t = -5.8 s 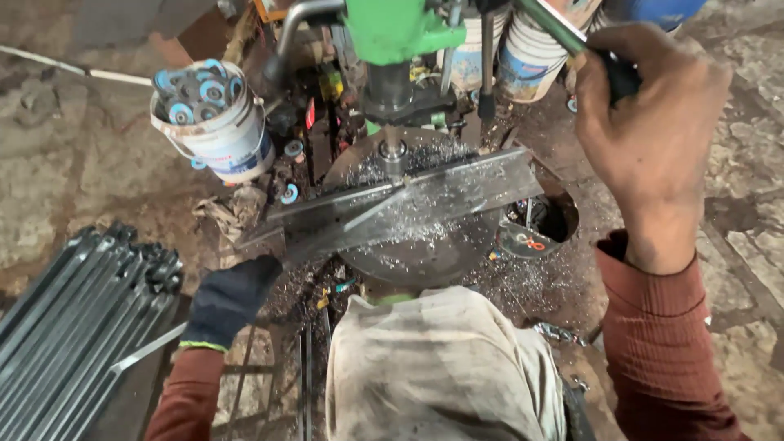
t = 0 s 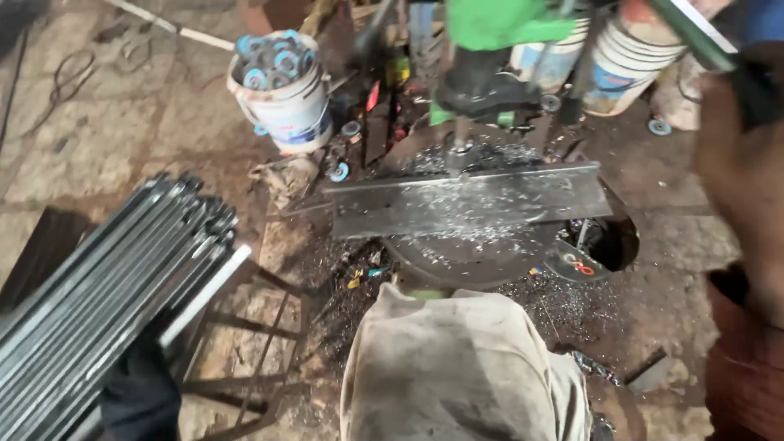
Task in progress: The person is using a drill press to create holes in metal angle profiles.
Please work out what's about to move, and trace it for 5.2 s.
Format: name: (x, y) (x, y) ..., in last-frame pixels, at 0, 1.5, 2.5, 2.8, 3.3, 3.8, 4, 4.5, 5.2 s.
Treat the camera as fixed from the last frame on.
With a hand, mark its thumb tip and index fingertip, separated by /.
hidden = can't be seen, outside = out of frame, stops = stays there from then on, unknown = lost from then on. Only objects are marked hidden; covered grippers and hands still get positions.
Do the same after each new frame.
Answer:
long narrow metal bar: (169, 333) (298, 222) (316, 204) (317, 201) (311, 206) stops
chrome drill press feed lever with black grip: (707, 43) (686, 49) (683, 34) (673, 36) (672, 45) (666, 57) (660, 56) (649, 67) (641, 73)
left hand: (185, 362)/(171, 353) (339, 199)/(307, 178) (352, 196)/(321, 183) (341, 197)/(322, 189) (324, 212)/(316, 194) (335, 212)/(324, 200) stops
right hand: (725, 114)/(740, 83) (707, 87)/(726, 78) (726, 74)/(762, 77) (701, 91)/(760, 61) (679, 88)/(741, 136) (680, 113)/(737, 140) (687, 115)/(725, 139) (715, 109)/(715, 125) (686, 123)/(690, 110)

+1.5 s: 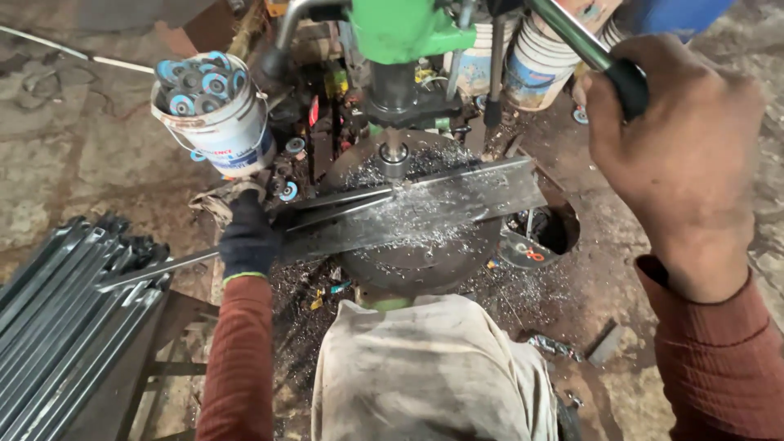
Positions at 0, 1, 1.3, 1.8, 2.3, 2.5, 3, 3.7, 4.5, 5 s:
long narrow metal bar: (249, 243) (267, 222) (268, 219) (264, 224) (261, 226) (260, 226) (263, 225) (261, 228) stops
chrome drill press feed lever with black grip: (584, 45) (583, 31) (572, 34) (577, 42) (574, 53) (568, 53) (557, 64) (552, 69) (548, 81) (552, 89)
left hand: (290, 215)/(253, 196) (304, 210)/(271, 199) (292, 212)/(272, 206) (279, 229)/(268, 211) (289, 228)/(276, 216) (290, 227)/(274, 216) (284, 230)/(273, 215) (288, 227)/(273, 217) (290, 231)/(276, 221) (291, 235)/(277, 217)
right hand: (607, 81)/(622, 71) (624, 66)/(656, 67) (603, 84)/(648, 53) (589, 82)/(646, 123) (593, 105)/(644, 127) (599, 106)/(634, 127) (618, 100)/(620, 115) (597, 115)/(599, 102) (566, 134)/(591, 112) (572, 142)/(579, 147)

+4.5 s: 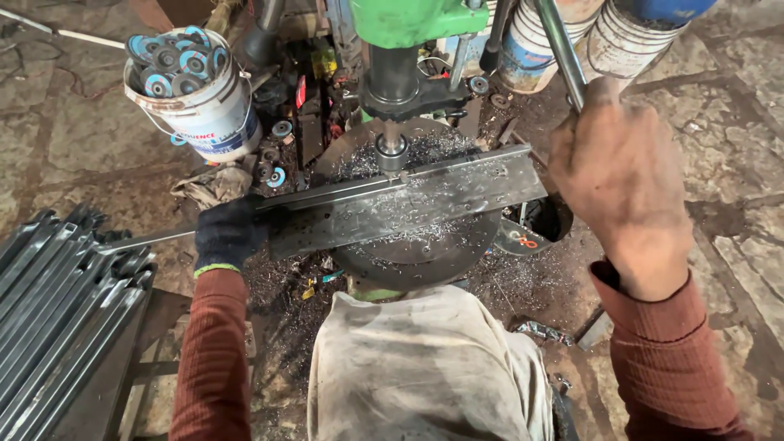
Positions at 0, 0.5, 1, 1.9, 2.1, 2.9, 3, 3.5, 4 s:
long narrow metal bar: (250, 217) (252, 218) (254, 216) (274, 221) (273, 223) (259, 218) stops
chrome drill press feed lever with black grip: (565, 56) (567, 65) (566, 71) (546, 74) (549, 83) (528, 68) (521, 64) (520, 58) (519, 55)
right hand: (582, 115)/(609, 91) (586, 124)/(592, 130) (568, 136)/(578, 128) (547, 139)/(558, 142) (548, 140)/(554, 137) (515, 118)/(521, 123) (506, 103)/(511, 109) (500, 87)/(504, 86) (497, 75)/(502, 83)

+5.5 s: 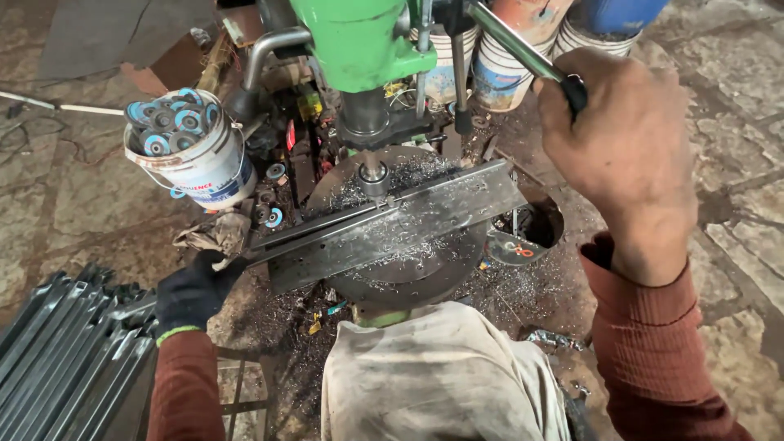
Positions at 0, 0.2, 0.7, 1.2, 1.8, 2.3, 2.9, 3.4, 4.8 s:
long narrow metal bar: (255, 258) (271, 255) (320, 237) (317, 235) (322, 231) (315, 233) (316, 233) (317, 233) (322, 235)
chrome drill press feed lever with black grip: (524, 53) (528, 55) (525, 61) (519, 63) (520, 53) (513, 52) (520, 54) (510, 64) (506, 88)
left hand: (244, 268)/(218, 260) (275, 264)/(245, 243) (316, 242)/(252, 198) (290, 253)/(266, 243) (299, 250)/(269, 248) (292, 250)/(260, 240) (293, 251)/(263, 247) (291, 248)/(262, 245) (296, 253)/(262, 250)
right hand: (552, 86)/(556, 82) (557, 85)/(561, 80) (543, 99)/(554, 91) (541, 100)/(551, 96) (549, 92)/(563, 95) (553, 89)/(580, 115) (560, 94)/(592, 120) (541, 108)/(568, 101) (525, 138)/(542, 137)

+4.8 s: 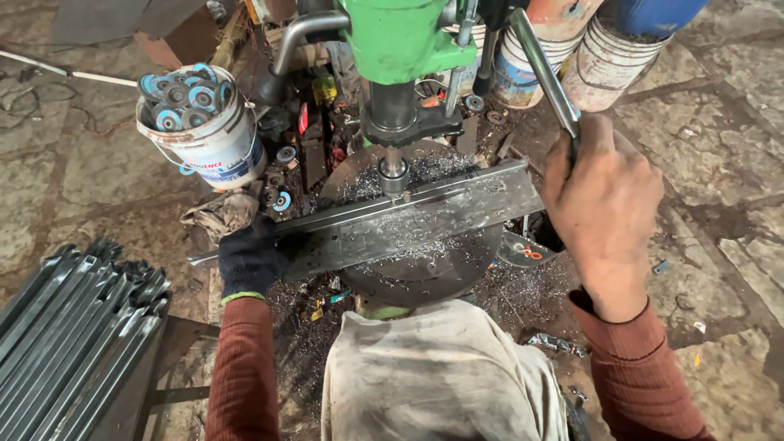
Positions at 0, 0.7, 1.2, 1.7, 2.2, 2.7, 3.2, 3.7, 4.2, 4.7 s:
long narrow metal bar: (333, 222) (334, 220) (333, 221) (328, 218) (333, 219) (334, 219) (336, 219) (337, 220) (344, 223) (377, 227)
chrome drill press feed lever with black grip: (549, 81) (543, 88) (534, 91) (509, 87) (504, 80) (504, 81) (501, 78) (501, 81) (572, 65) (585, 68)
left hand: (305, 238)/(271, 233) (306, 235)/(273, 230) (305, 233)/(271, 233) (301, 229)/(270, 226) (299, 238)/(269, 229) (303, 234)/(270, 233) (307, 233)/(271, 239) (291, 236)/(268, 239) (268, 245)/(240, 228) (297, 260)/(233, 227)
right hand: (564, 137)/(582, 137) (555, 142)/(571, 137) (543, 141)/(558, 139) (506, 142)/(507, 156) (491, 116)/(493, 123) (490, 112)/(491, 111) (486, 102)/(489, 105) (489, 117)/(493, 122) (598, 98)/(599, 88) (602, 101)/(607, 88)

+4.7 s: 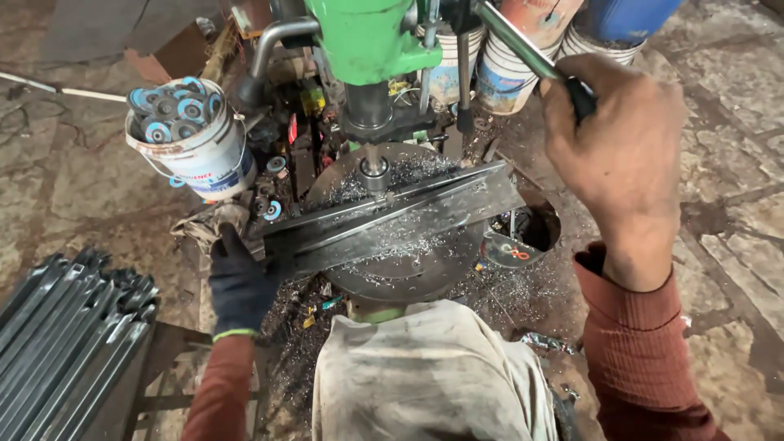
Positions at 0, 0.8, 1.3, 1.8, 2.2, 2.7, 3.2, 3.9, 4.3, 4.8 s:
long narrow metal bar: (365, 224) (363, 226) (355, 231) (364, 212) (369, 210) (368, 212) (370, 211) (376, 209) stops
chrome drill press feed lever with black grip: (532, 56) (520, 64) (519, 65) (518, 67) (518, 62) (515, 65) (514, 48) (511, 62) (512, 66) (510, 74)
left hand: (288, 259)/(225, 228) (263, 260)/(254, 248) (260, 271)/(245, 254) (260, 253)/(243, 232) (267, 252)/(250, 235) (267, 249)/(253, 229) (262, 250)/(251, 233) (273, 245)/(257, 237) stops
right hand: (548, 83)/(552, 73) (539, 98)/(548, 83) (537, 98)/(546, 84) (539, 101)/(546, 84) (541, 101)/(547, 85) (536, 99)/(546, 98) (543, 92)/(571, 101) (540, 108)/(566, 96) (536, 109)/(557, 116) (525, 122)/(545, 124)

